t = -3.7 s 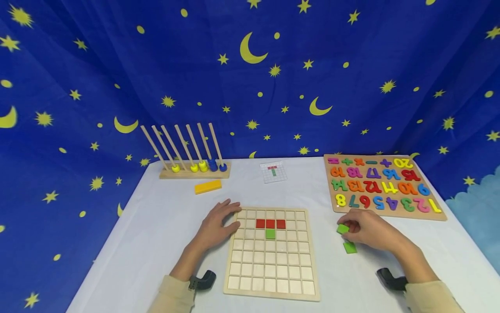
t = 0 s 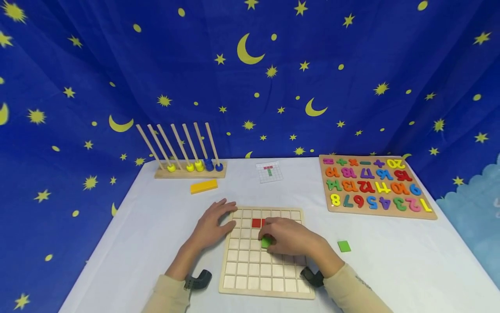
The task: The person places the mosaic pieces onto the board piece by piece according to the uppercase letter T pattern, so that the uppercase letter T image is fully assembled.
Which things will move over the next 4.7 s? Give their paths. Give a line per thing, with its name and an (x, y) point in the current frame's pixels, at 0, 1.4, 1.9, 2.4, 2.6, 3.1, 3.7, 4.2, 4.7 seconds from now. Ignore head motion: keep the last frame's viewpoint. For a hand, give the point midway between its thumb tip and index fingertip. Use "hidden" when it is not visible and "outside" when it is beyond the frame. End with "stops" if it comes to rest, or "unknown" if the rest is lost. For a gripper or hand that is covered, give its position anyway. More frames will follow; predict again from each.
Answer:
green square mosaic tile: (344, 246) (344, 246) (344, 246) (344, 246) (344, 246) (342, 246) (342, 242) (334, 236) (312, 225)
right hand: (261, 246) (280, 235) (309, 236) (330, 245) (336, 249) (338, 247) (337, 244) (330, 239) (309, 227)

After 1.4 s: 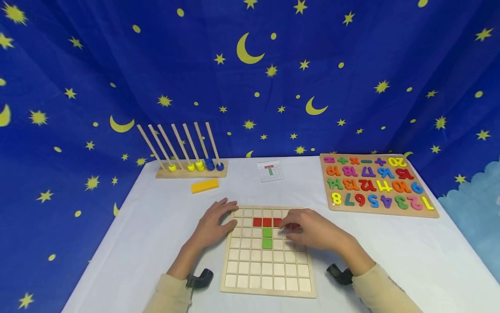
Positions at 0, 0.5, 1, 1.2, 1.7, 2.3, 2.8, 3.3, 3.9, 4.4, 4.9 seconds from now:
green square mosaic tile: (345, 246) (345, 246) (345, 246) (345, 246) (343, 245) (344, 241) (336, 235) (313, 223) (287, 232) (270, 244) (267, 254)
right hand: (281, 234) (310, 235) (331, 244) (337, 248) (339, 246) (339, 243) (331, 238) (309, 226) (283, 235) (266, 247) (262, 258)

